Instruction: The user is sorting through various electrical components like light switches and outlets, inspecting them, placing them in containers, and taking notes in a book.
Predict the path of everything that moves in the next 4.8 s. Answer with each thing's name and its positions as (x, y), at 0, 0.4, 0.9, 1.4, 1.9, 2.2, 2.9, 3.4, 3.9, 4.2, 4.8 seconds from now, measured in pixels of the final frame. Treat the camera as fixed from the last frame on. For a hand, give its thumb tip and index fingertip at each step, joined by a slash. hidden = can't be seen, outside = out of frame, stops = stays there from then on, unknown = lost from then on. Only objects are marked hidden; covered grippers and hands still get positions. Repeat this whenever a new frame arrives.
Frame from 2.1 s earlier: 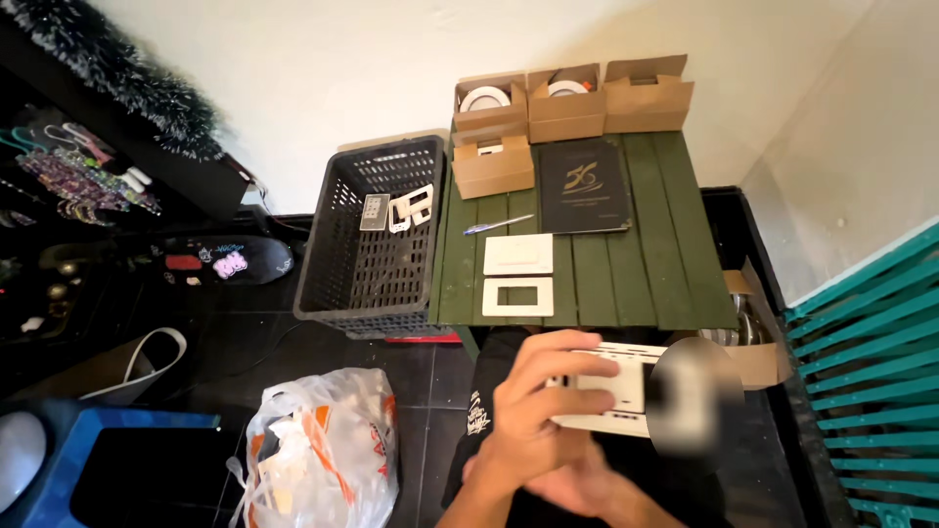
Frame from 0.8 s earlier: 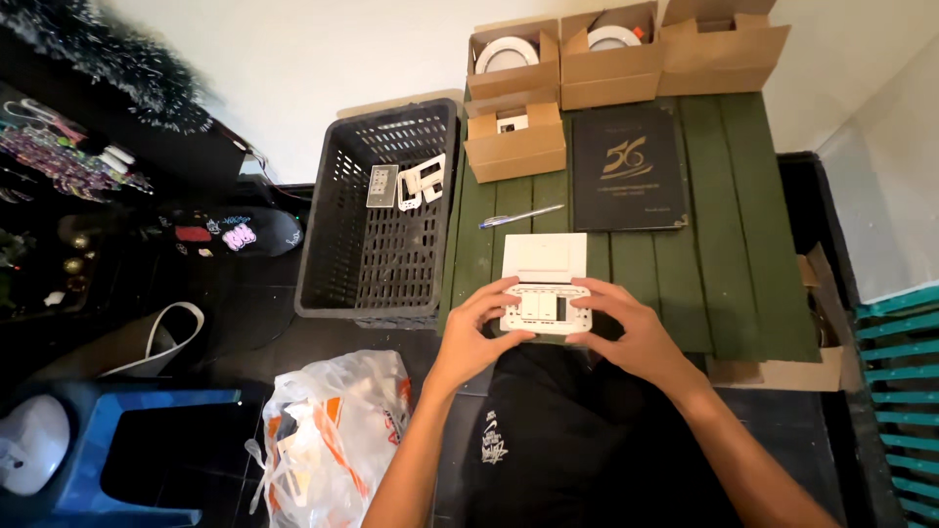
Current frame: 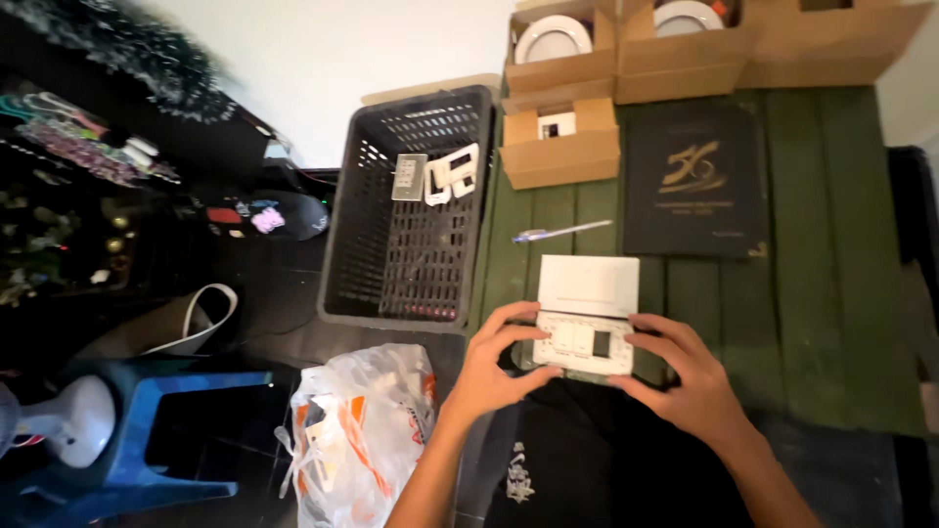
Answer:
white cover frame with large opening: (456, 166) (456, 166) (457, 173) (430, 194) (602, 474) outside outside outside outside outside outside
left hand: (555, 366)/(545, 335) (441, 186)/(443, 186) (461, 196)/(456, 184) (412, 191)/(418, 182) (599, 442)/(602, 439) outside/(662, 523) outside outside/(573, 496) outside/(473, 500) outside/(362, 527) outside
right hand: (618, 381)/(623, 337) (625, 351)/(631, 313) (659, 394)/(650, 377) (638, 347)/(640, 317) outside/(640, 436) outside/(763, 517) outside outside outside unknown

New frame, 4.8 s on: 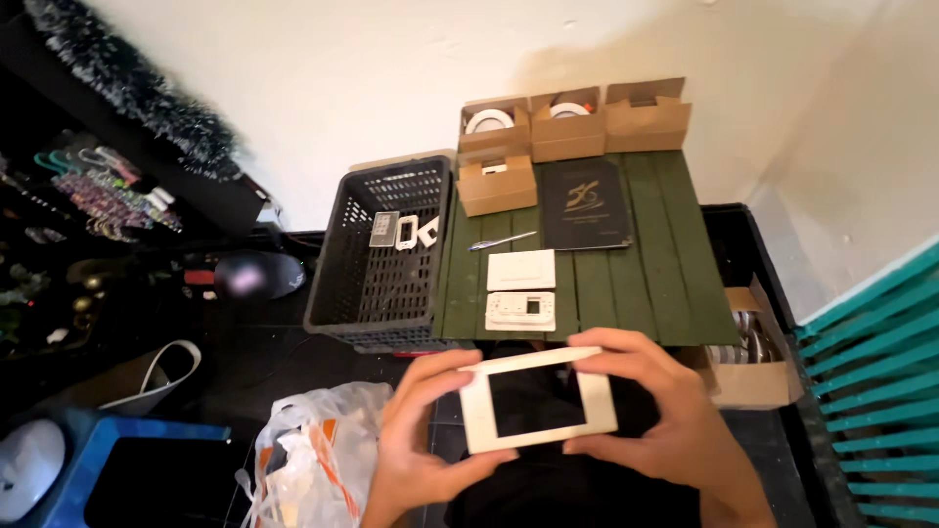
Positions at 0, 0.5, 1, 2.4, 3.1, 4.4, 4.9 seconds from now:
white cover frame with large opening: (537, 399) (546, 377) (529, 304) (521, 300) stops
white two-hole faceplate: (428, 232) (428, 232) (428, 232) (428, 232) (428, 232) (396, 232) (668, 365)
left hand: (509, 449)/(471, 373) (515, 419)/(477, 345) (511, 325)/(493, 288) (502, 317)/(490, 299) (433, 251)/(437, 250) (389, 234)/(404, 232) (644, 360)/(647, 354)
right hand: (568, 446)/(571, 364) (576, 418)/(588, 346) (547, 331)/(556, 299) (543, 318)/(546, 295) (560, 299)/(559, 290) (563, 293)/(562, 292) (552, 372)/(555, 368)

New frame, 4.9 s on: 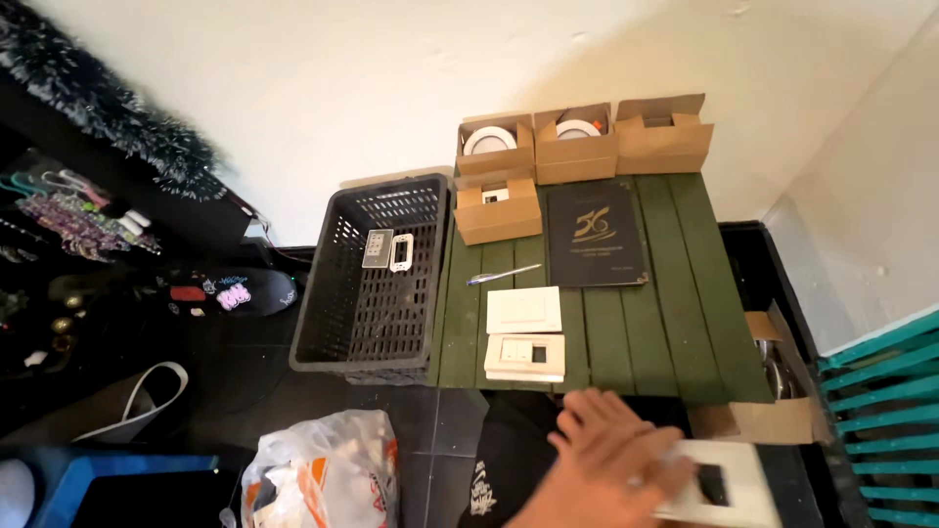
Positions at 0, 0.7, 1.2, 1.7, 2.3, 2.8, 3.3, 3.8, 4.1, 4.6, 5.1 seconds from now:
white two-hole faceplate: (704, 484) (573, 466) (576, 420) (568, 416) (529, 378) (548, 385) (573, 433) (549, 429) (547, 427) (554, 391) (531, 345)
left hand: (675, 473)/(675, 454) (569, 486)/(575, 440) (551, 467)/(526, 385) (537, 459)/(509, 378) outside/(712, 466) outside (551, 486)/(530, 444) (501, 436)/(502, 420) (495, 429)/(485, 395) (491, 405)/(510, 396) (513, 372)/(498, 336)
right hand: (559, 436)/(561, 429) (630, 408)/(596, 409) (627, 411)/(620, 383) (616, 409)/(617, 372) (551, 378)/(551, 344) (593, 377)/(588, 339) (628, 421)/(619, 370) (609, 426)/(603, 435) (607, 430)/(603, 439) (604, 431)/(596, 370) (557, 372)/(566, 337)

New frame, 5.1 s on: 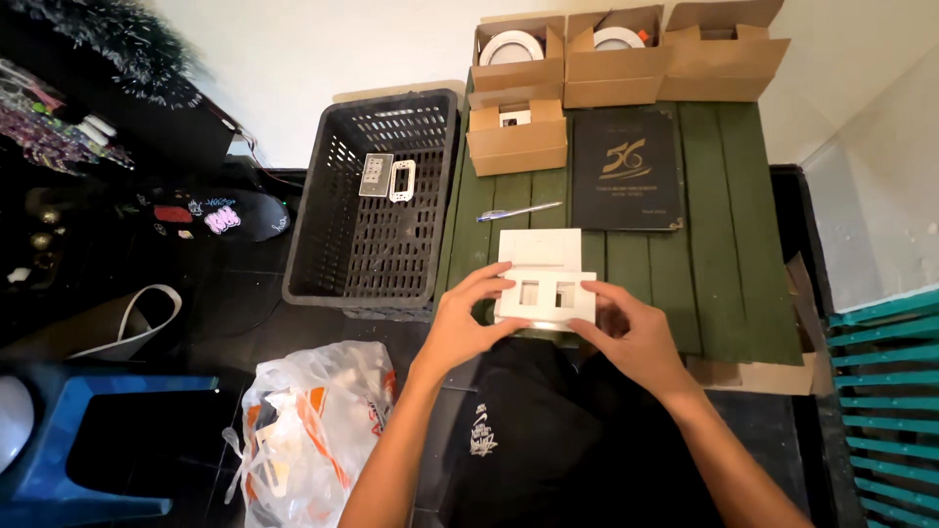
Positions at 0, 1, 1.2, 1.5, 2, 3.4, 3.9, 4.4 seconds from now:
empty white mounting frame: (402, 180) (402, 180) (402, 180) (402, 180) (402, 180) (376, 167) (366, 170) (374, 165)
left hand: (528, 325)/(512, 285) (518, 320)/(511, 291) (518, 322)/(509, 293) (521, 324)/(508, 294) (444, 245)/(439, 234) (387, 188)/(375, 183) (377, 180)/(363, 179) (379, 188)/(370, 177)
right hand: (573, 326)/(586, 288) (567, 327)/(569, 295) (568, 328)/(572, 296) (571, 327)/(574, 293) (626, 307)/(635, 273) unknown

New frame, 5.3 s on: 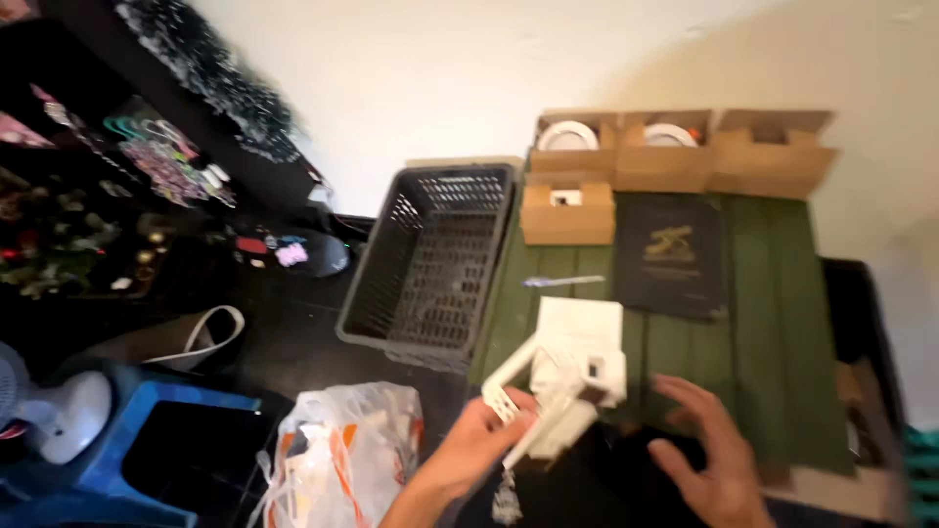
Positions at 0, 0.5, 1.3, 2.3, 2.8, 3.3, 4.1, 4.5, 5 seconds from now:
gold outlet and switch plate: (546, 425) outside outside outside outside outside outside outside outside
empty white mounting frame: (516, 381) outside outside outside outside outside outside outside outside
left hand: (532, 414)/(534, 410) outside (553, 527)/outside outside outside outside outside outside/(589, 522) outside
right hand: (655, 438)/(659, 387) outside/(638, 522) outside outside outside outside outside outside outside/(670, 517)

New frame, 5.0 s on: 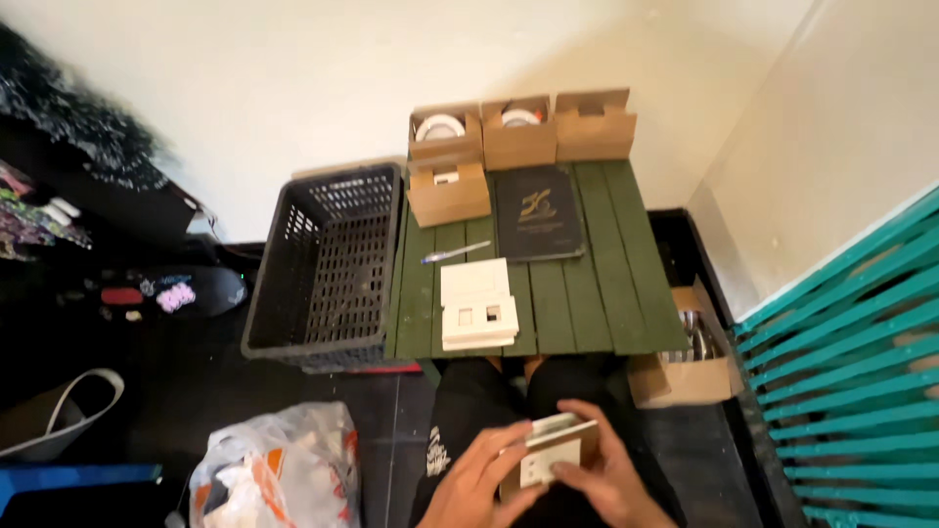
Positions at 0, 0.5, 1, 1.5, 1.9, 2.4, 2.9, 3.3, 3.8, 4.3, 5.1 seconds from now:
gold outlet and switch plate: (550, 461) (555, 406) (594, 320) (584, 307) (580, 299) stops
empty white mounting frame: (543, 431) (511, 405) (499, 380) (513, 422) (515, 413) (510, 398) (505, 396) (514, 392) (516, 409) (668, 435) (682, 352)
left hand: (544, 482)/(530, 439) (520, 432)/(505, 369) (502, 403)/(479, 360) (480, 393)/(496, 418) (476, 392)/(495, 393) (472, 394)/(483, 374) (468, 403)/(472, 371) (478, 404)/(486, 385) (485, 401)/(497, 403) (610, 429)/(612, 401) (622, 410)/(623, 414)
right hand: (554, 466)/(562, 407) (566, 405)/(562, 383) (600, 322)/(620, 301) (583, 301)/(610, 277) (582, 312)/(605, 286) (547, 389)/(541, 363) (545, 411)/(543, 359) (555, 404)/(559, 366) (564, 419)/(547, 411) (663, 463)/(676, 446) (668, 360)/(690, 363)

